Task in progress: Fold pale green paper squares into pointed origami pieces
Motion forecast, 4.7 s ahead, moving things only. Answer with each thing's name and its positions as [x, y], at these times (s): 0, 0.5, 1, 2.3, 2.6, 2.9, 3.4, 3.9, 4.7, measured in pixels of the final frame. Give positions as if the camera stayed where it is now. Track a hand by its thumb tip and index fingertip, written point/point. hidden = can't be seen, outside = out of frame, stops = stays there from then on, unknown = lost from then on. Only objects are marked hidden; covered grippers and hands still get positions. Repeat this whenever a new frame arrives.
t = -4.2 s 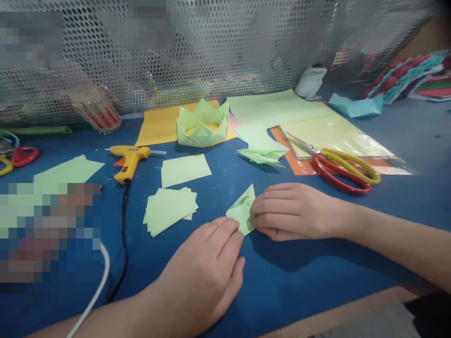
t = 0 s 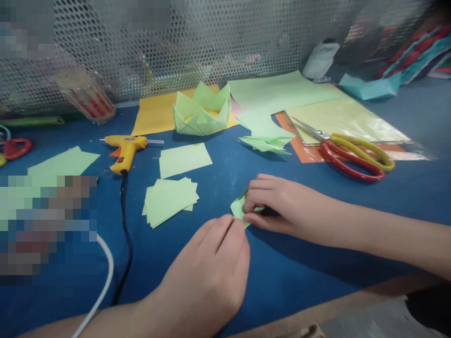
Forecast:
pale green folded origami paper: [240, 207] [241, 208] [241, 206] [245, 205] [245, 203] [245, 204] [250, 203] [250, 205] [255, 216]
left hand: [236, 248]/[248, 236] [237, 246]/[246, 238] [239, 239]/[247, 234] [244, 268]/[261, 244] [247, 263]/[260, 244] [248, 262]/[256, 245] [243, 262]/[259, 244] [244, 262]/[258, 244] [243, 252]/[251, 223]
right hand: [246, 214]/[256, 222] [246, 219]/[256, 220] [245, 218]/[255, 219] [253, 207]/[264, 210] [253, 204]/[262, 209] [253, 205]/[263, 208] [264, 201]/[248, 190] [267, 193]/[256, 197] [265, 214]/[254, 212]

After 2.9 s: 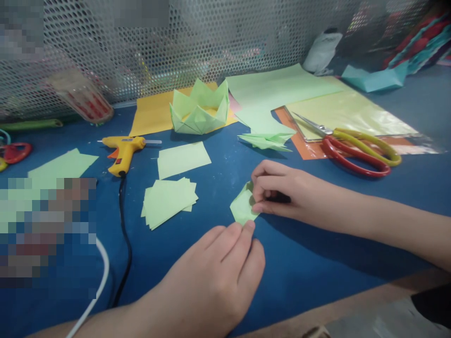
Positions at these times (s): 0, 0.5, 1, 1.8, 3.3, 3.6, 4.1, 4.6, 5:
pale green folded origami paper: [245, 204] [249, 203] [249, 205] [255, 216] [248, 219] [249, 218] [251, 223] [248, 225] [243, 223]
left hand: [247, 265]/[257, 247] [243, 264]/[259, 245] [244, 265]/[258, 245] [243, 254]/[251, 224] [241, 260]/[257, 230] [237, 260]/[256, 231] [241, 269]/[260, 239] [242, 261]/[242, 226] [245, 259]/[244, 227]
right hand: [253, 205]/[263, 208] [264, 200]/[248, 189] [266, 192]/[256, 197] [265, 214]/[254, 212] [238, 202]/[240, 206] [235, 203]/[238, 205] [237, 207]/[238, 214] [243, 213]/[237, 218] [245, 218]/[237, 223]

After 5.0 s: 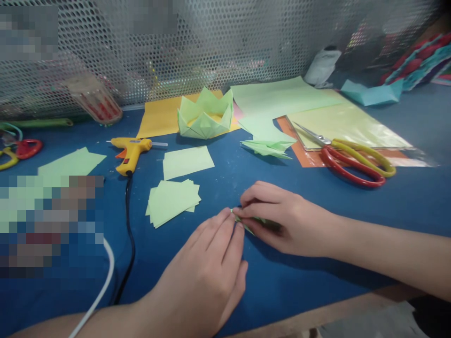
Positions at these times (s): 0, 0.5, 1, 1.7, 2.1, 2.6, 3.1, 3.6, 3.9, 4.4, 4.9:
pale green folded origami paper: [245, 223] [259, 223] [259, 222] [258, 215] [253, 215] [254, 215] [256, 217] [256, 217] [257, 215] [257, 215] [249, 208]
left hand: [245, 257]/[245, 228] [245, 259]/[245, 229] [243, 257]/[246, 227] [241, 256]/[248, 226] [241, 256]/[244, 227] [239, 256]/[244, 227] [238, 255]/[242, 226] [243, 255]/[245, 225] [244, 255]/[246, 226] [243, 253]/[246, 225] [227, 216]/[232, 220]
right hand: [246, 219]/[238, 224] [257, 215]/[246, 215] [259, 209]/[254, 217] [247, 200]/[247, 201] [253, 203]/[254, 207] [252, 204]/[232, 193] [253, 205]/[249, 207] [256, 207]/[245, 211] [260, 207]/[247, 209] [271, 203]/[253, 209] [267, 211]/[252, 209]

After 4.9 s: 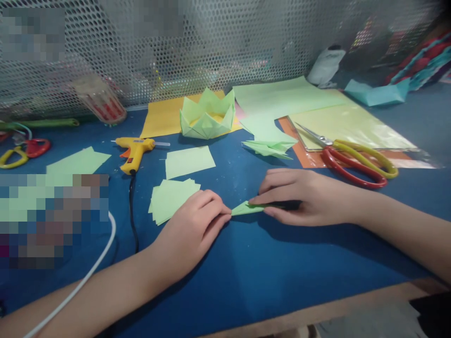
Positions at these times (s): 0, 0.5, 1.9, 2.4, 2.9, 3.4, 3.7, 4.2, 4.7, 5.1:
pale green folded origami paper: [248, 207] [241, 203] [227, 232] [225, 234] [225, 236] [235, 223] [234, 220] stops
left hand: [227, 214]/[232, 219] [214, 204]/[213, 220] [217, 271]/[212, 238] [225, 286]/[220, 242] [229, 287]/[229, 258] [257, 269]/[244, 236] [260, 267]/[243, 234] [264, 271]/[253, 232] [282, 278]/[259, 235] [288, 278]/[260, 235]
right hand: [266, 211]/[251, 208] [252, 193]/[260, 204] [265, 228]/[241, 230] [252, 243]/[226, 239] [245, 245]/[231, 241] [247, 228]/[243, 229] [240, 223]/[241, 226] stops

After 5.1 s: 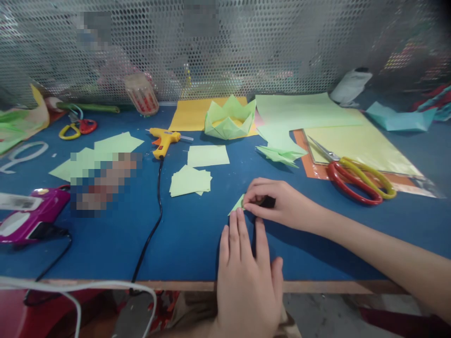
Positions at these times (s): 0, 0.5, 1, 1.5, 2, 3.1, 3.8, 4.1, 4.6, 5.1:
left hand: [275, 251]/[259, 218] [274, 252]/[261, 220] [270, 250]/[261, 218] [279, 250]/[259, 216] [281, 260]/[259, 218] [281, 257]/[249, 217] [279, 259]/[250, 218] [274, 257]/[254, 220] [272, 255]/[253, 219] [248, 245]/[238, 216]
right hand: [245, 204]/[246, 210] [247, 202]/[242, 206] [248, 199]/[235, 200] [256, 196]/[240, 200] [245, 199]/[239, 203] [249, 210]/[242, 210] [252, 208]/[240, 208] [253, 209]/[235, 207] [250, 213]/[236, 210] [250, 210]/[238, 209]

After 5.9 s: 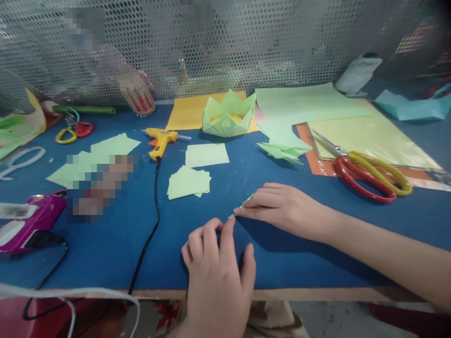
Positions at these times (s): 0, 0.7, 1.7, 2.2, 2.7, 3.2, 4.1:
left hand: [236, 244]/[232, 222] [243, 250]/[231, 221] [238, 246]/[231, 220] [243, 247]/[234, 216] [232, 238]/[234, 221] [220, 224]/[224, 222] [222, 226]/[232, 229]
right hand: [251, 214]/[236, 212] [253, 212]/[235, 211] [251, 216]/[235, 213] [248, 214]/[237, 216] [248, 213]/[236, 215] [247, 213]/[235, 214] [254, 204]/[241, 202]

